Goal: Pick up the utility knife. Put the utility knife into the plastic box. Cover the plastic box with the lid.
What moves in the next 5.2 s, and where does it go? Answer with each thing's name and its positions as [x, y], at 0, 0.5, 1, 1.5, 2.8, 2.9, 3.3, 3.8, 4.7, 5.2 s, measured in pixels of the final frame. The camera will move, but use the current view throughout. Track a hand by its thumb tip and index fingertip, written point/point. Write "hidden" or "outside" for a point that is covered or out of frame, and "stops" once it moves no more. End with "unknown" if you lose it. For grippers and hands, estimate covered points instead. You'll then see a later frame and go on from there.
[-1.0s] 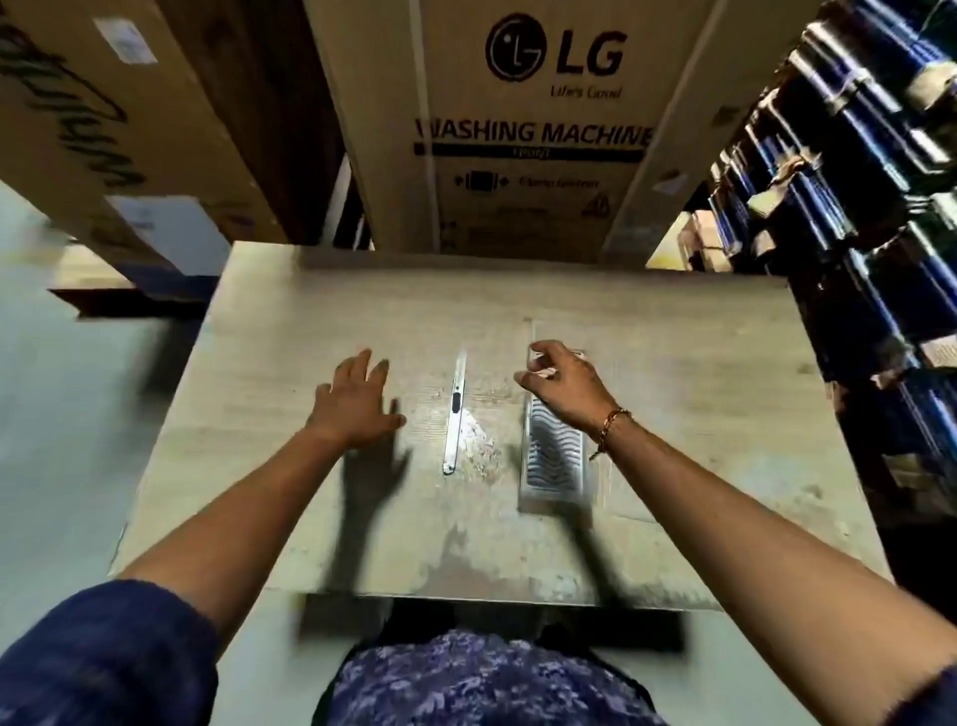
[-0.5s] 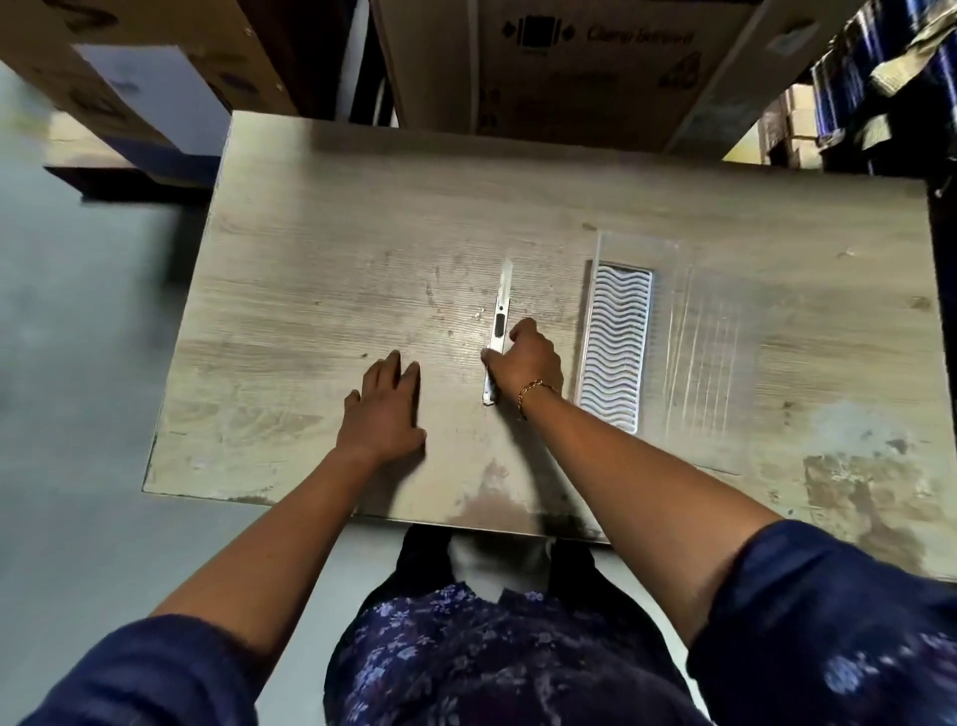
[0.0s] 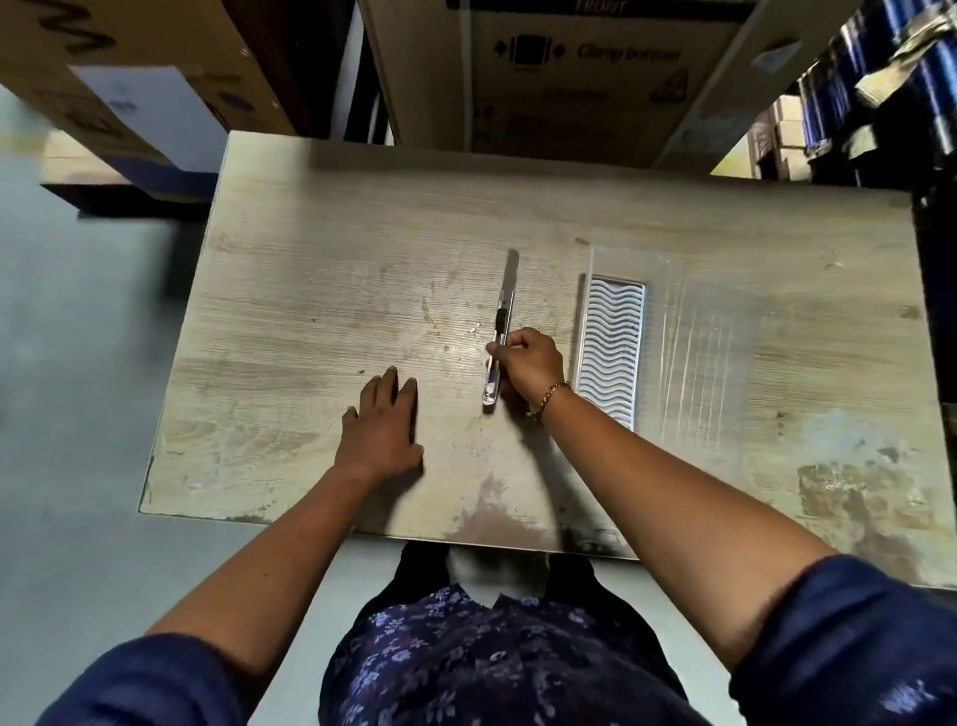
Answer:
silver utility knife: [501, 329] [588, 262] [634, 274] [667, 288] [617, 373] [611, 372] [617, 378] stops
clear plastic lid: [706, 377] [706, 377] [706, 377] [706, 377] [706, 377] [706, 377] [706, 377] [706, 385] [617, 347] [622, 351]
left hand: [417, 449]/[406, 380] [417, 450]/[408, 379] [416, 448]/[408, 381] [439, 445]/[425, 378] [464, 458]/[448, 393] [468, 463]/[450, 397] [485, 460]/[466, 398] [541, 447]/[520, 394] [589, 399]/[584, 368] [589, 394]/[579, 356]
right hand: [486, 347]/[501, 352] [602, 243]/[568, 298] [636, 300]/[615, 264] [692, 312]/[655, 263] [629, 369]/[619, 348] [621, 371]/[614, 356] [695, 363]/[697, 354] [693, 441]/[741, 449] [659, 405]/[667, 399] [656, 413]/[666, 398]

